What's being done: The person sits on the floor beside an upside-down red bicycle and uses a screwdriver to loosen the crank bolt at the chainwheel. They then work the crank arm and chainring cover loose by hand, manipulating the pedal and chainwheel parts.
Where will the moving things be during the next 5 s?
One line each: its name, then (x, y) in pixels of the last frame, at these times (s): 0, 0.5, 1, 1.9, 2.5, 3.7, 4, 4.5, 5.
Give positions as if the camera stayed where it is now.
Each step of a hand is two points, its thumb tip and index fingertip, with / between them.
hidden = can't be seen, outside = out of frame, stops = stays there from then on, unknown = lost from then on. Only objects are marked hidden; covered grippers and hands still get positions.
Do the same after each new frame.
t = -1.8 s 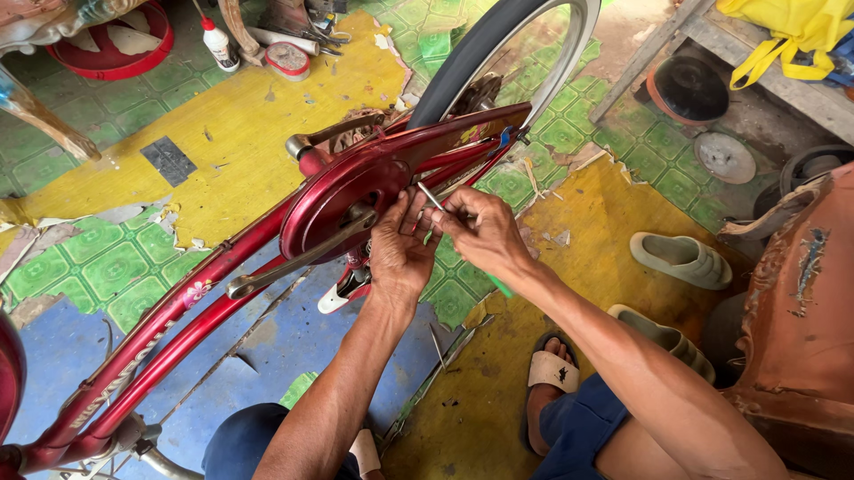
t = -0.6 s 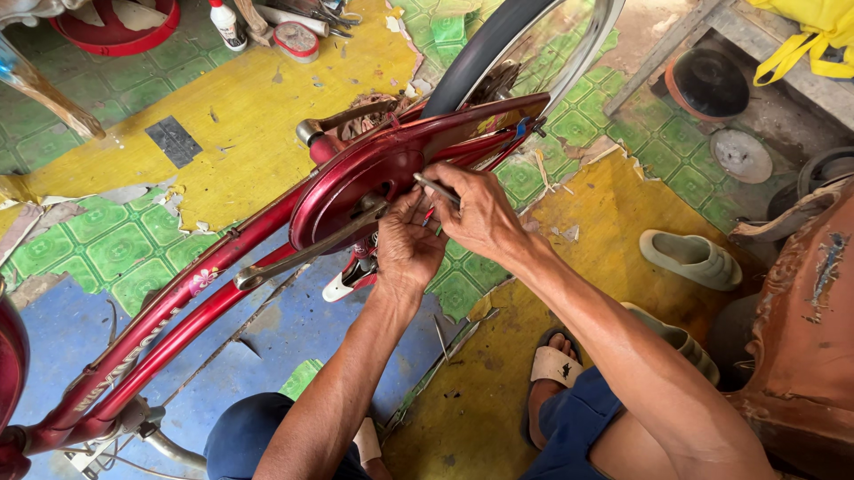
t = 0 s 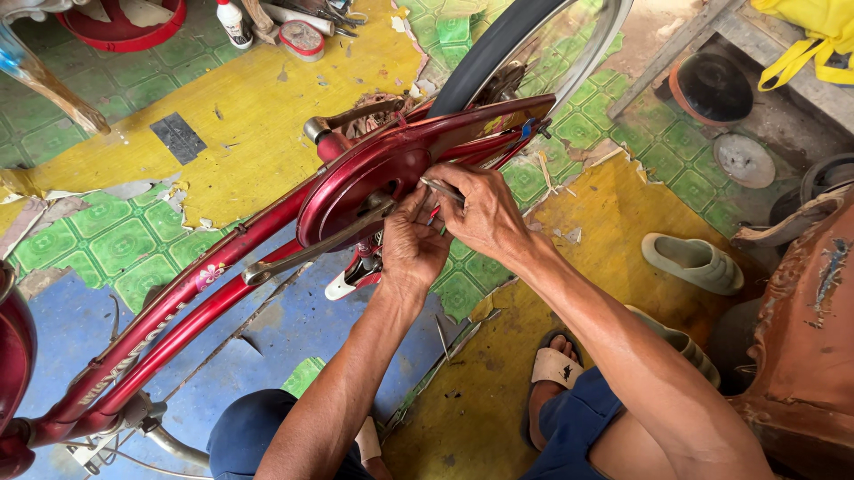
green-handled screwdriver: (447, 192) (458, 185) (447, 188) (471, 241) (474, 235) (437, 189) (435, 188) (456, 180) (492, 327)
left hand: (419, 189)/(424, 185) (421, 207)/(426, 202) (426, 218)/(427, 203) (427, 204)/(430, 187) (430, 204)/(433, 186) (420, 189)/(427, 186) (423, 189)/(431, 185) (438, 196)/(443, 193) (423, 244)/(423, 238)
right hand: (443, 192)/(431, 173) (437, 187)/(438, 177) (447, 198)/(459, 192) (445, 206)/(441, 206) (447, 201)/(446, 207) (448, 201)/(435, 175) (450, 200)/(436, 176) (452, 188)/(451, 183) (463, 255)/(475, 249)

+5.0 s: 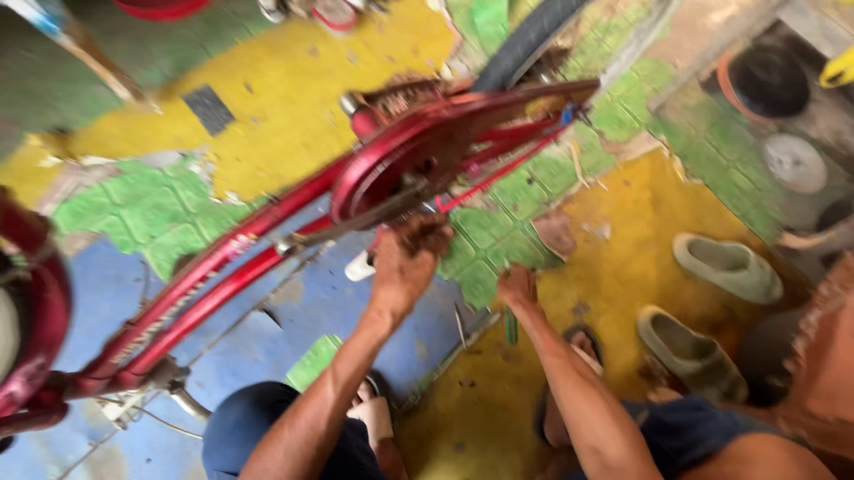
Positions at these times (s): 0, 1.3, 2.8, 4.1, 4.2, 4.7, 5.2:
thin metal rod tool: (460, 327) (460, 327) (455, 177) stops
left hand: (448, 229)/(449, 223) (353, 176)/(342, 150) (451, 233)/(400, 165) (442, 250)/(415, 164) (445, 249)/(417, 162) (449, 240)/(415, 166) (449, 239)/(418, 178)
right hand: (486, 243)/(499, 237) (446, 172)/(432, 163) (465, 193)/(462, 164) (468, 189)/(453, 156) (464, 186)/(453, 158) (462, 182)/(457, 152) (460, 185)/(459, 172)

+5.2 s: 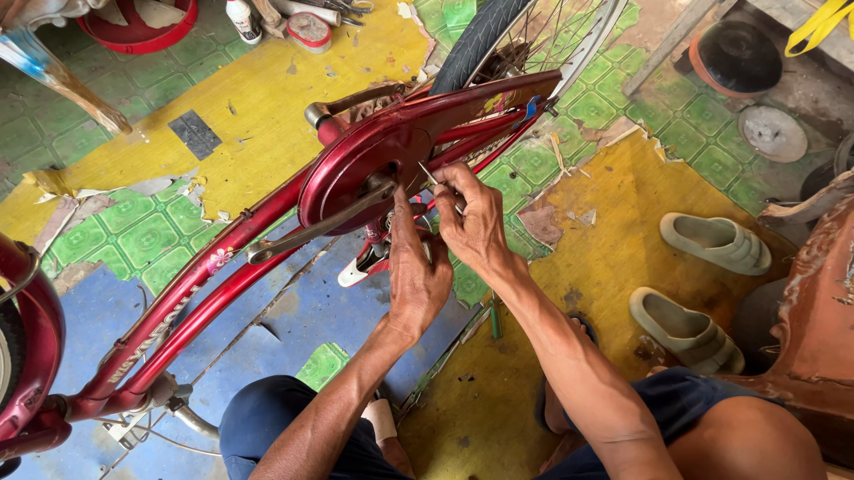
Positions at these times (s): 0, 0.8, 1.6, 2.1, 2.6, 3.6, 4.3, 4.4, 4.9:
thin metal rod tool: (430, 176) (405, 201) (401, 194) (389, 189) (379, 195) (400, 201) (405, 204) (405, 204) (394, 200)
round red chainring cover plate: (371, 175) (371, 175) (371, 175) (371, 175) (371, 175) (371, 175) (371, 175) (371, 175) (390, 175)
left hand: (432, 239)/(395, 182) (416, 231)/(403, 228) (419, 225)/(406, 221) (388, 220)/(391, 213) (374, 216)/(377, 206) (415, 247)/(406, 248) (427, 236)/(419, 231) (427, 234)/(421, 230) (388, 224)/(390, 221)
right hand: (438, 186)/(435, 174) (413, 202)/(406, 201) (413, 183)/(406, 185) (406, 183)/(405, 191) (422, 184)/(420, 182) (410, 202)/(397, 208) (414, 187)/(407, 196) (413, 188)/(407, 197) (405, 184)/(401, 196)

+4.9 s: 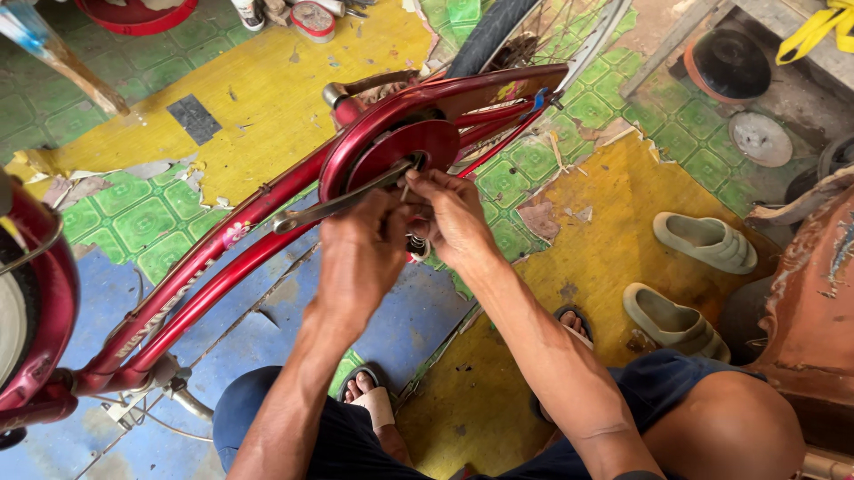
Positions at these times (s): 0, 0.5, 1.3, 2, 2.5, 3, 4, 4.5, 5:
thin metal rod tool: (407, 184) (404, 184) hidden hidden hidden hidden (341, 247) (311, 262) (439, 301)
round red chainring cover plate: (403, 160) (402, 165) (396, 174) (395, 166) (393, 167) (392, 170) (366, 192) (329, 213) (369, 198)
left hand: (396, 211)/(398, 208) (389, 211)/(389, 211) (410, 271)/(409, 270) (413, 301)/(416, 288) (420, 300)/(423, 286) (408, 285)/(417, 281) (290, 261)/(297, 218) (254, 271)/(254, 223) (413, 306)/(411, 296)
right hand: (411, 173)/(407, 185) (468, 194)/(462, 185) (449, 182)/(451, 183) (446, 157)/(445, 157) (439, 166)/(443, 167) (438, 167)/(441, 170) (425, 187)/(427, 184) (394, 218)/(391, 212) (422, 212)/(416, 211)

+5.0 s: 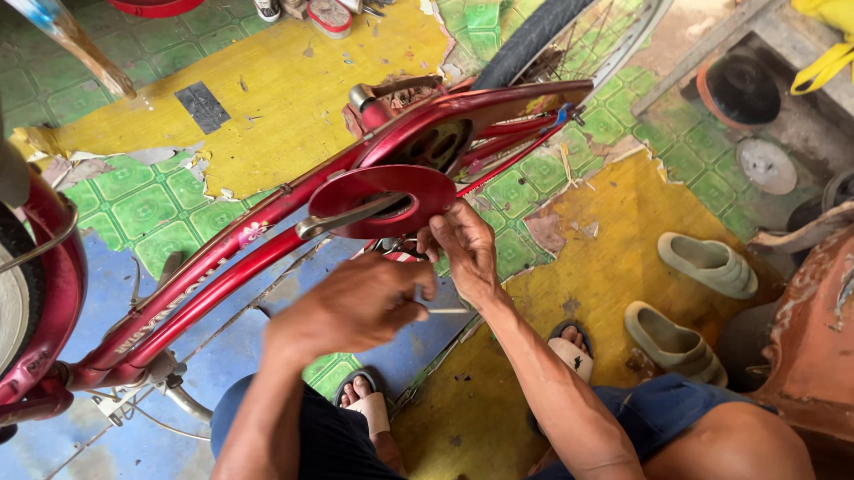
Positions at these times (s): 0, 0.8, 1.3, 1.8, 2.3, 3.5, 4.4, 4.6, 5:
thin metal rod tool: (448, 311) hidden hidden hidden hidden (504, 207) (484, 174) stops
round red chainring cover plate: (383, 201) (424, 206) (407, 211) (312, 274) (441, 300) (415, 333) stops
left hand: (422, 314)/(420, 304) (428, 309)/(442, 291) (424, 302)/(439, 289) (434, 323)/(442, 314) (469, 353)/(474, 338) (484, 273)/(481, 232) (466, 196)/(456, 162) (467, 207)/(449, 170) (469, 208)/(453, 168)
right hand: (433, 218)/(427, 217) (459, 224)/(453, 209) (458, 211)/(444, 206) (393, 261)/(381, 256) (461, 302)/(451, 297) (501, 231)/(494, 226) (511, 190)/(501, 177) stops

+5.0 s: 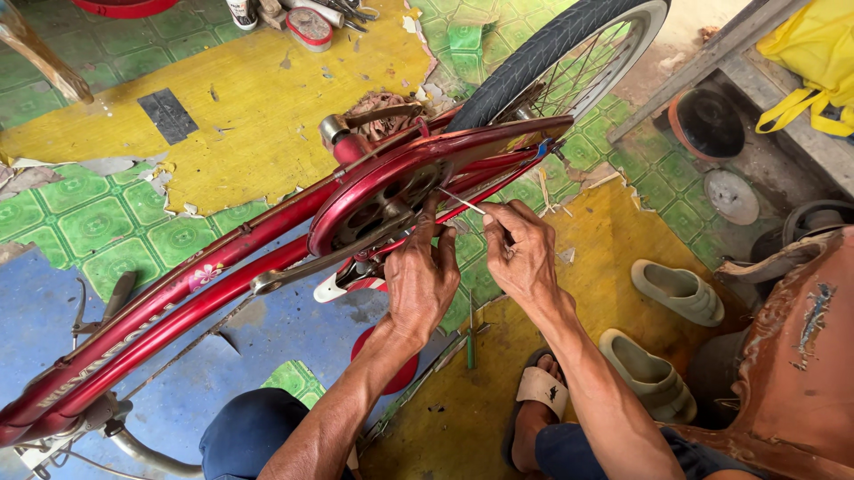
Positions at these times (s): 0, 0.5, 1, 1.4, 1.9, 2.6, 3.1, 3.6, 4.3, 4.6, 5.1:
thin metal rod tool: (463, 201) (466, 202) (466, 197) (463, 197) (461, 195) (463, 194) (480, 207) (519, 217) hidden hidden hidden
left hand: (446, 235)/(431, 193) (439, 230)/(436, 188) (438, 229)/(438, 185) (437, 230)/(438, 187) (435, 230)/(441, 191) (429, 233)/(442, 192) (437, 235)/(436, 200) (470, 255)/(461, 213) (519, 311)/(504, 266) (515, 305)/(499, 259) (450, 291)/(441, 239)
right hand: (489, 219)/(481, 206) (494, 222)/(483, 209) (493, 210)/(482, 197) (485, 206)/(474, 194) (486, 204)/(479, 198) (489, 195)/(482, 201) (502, 217)/(491, 215) (533, 223)/(522, 215) (496, 297)/(482, 275) (489, 298)/(479, 283) (450, 314)/(460, 318)

